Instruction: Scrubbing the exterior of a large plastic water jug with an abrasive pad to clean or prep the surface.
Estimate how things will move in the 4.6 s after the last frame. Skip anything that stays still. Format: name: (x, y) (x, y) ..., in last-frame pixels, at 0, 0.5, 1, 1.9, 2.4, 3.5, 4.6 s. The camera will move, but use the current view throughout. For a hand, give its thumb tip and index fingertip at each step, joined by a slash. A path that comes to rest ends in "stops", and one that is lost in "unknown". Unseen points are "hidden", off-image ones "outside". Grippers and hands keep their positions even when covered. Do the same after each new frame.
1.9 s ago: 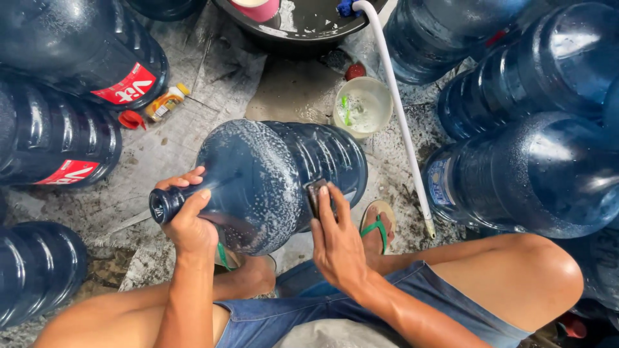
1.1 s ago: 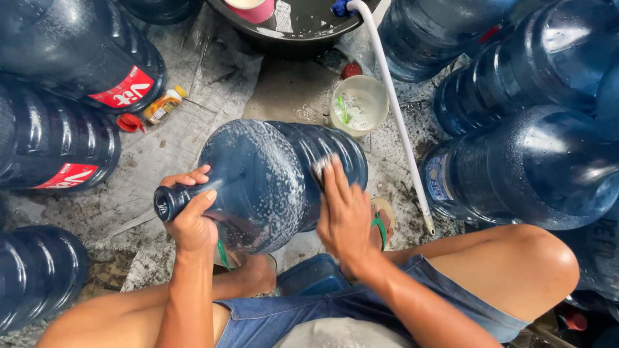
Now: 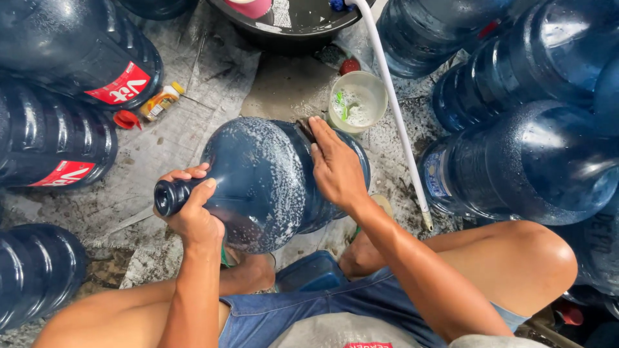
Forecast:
soapy blue water jug: (273, 182) (272, 184) (266, 177) (265, 182) (264, 177) (266, 178) (257, 167)
dark abrasive pad: (307, 132) (304, 139) (311, 180) (317, 178) (317, 156) (314, 181) (305, 178)
left hand: (215, 181)/(187, 182) (214, 182)/(187, 184) (195, 179)/(172, 185) (190, 168)/(167, 178) (195, 179)/(169, 184) (199, 183)/(175, 182) (209, 170)/(175, 174)
right hand: (315, 154)/(311, 122) (309, 160)/(308, 128) (315, 202)/(317, 172) (316, 198)/(321, 166) (314, 179)/(318, 148) (309, 206)/(317, 171) (304, 199)/(309, 160)

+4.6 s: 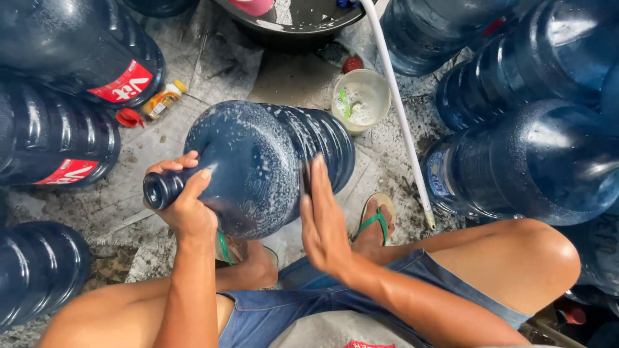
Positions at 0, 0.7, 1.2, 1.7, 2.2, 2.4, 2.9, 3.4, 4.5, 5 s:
soapy blue water jug: (259, 166) (263, 179) (269, 182) (268, 183) (264, 179) (265, 177) (254, 171) (253, 161) (262, 170) (252, 164)
dark abrasive pad: (308, 177) (305, 186) (317, 192) (316, 200) (311, 202) (305, 194) (318, 200) (379, 113) (322, 135) (321, 165)
left hand: (211, 169)/(177, 173) (196, 176)/(171, 180) (219, 181)/(190, 181) (214, 184)/(186, 182) (196, 184)/(171, 180) (199, 183)/(174, 178) (183, 175)/(161, 180) (191, 172)/(164, 176) (201, 174)/(179, 178) (180, 176)/(163, 182)
right hand: (306, 198)/(311, 159) (307, 208)/(306, 175) (319, 213)/(317, 177) (318, 218)/(316, 183) (313, 224)/(315, 187) (304, 215)/(309, 180) (321, 220)/(321, 191) (377, 113)/(383, 107) (326, 161)/(324, 134) (318, 184)/(325, 162)

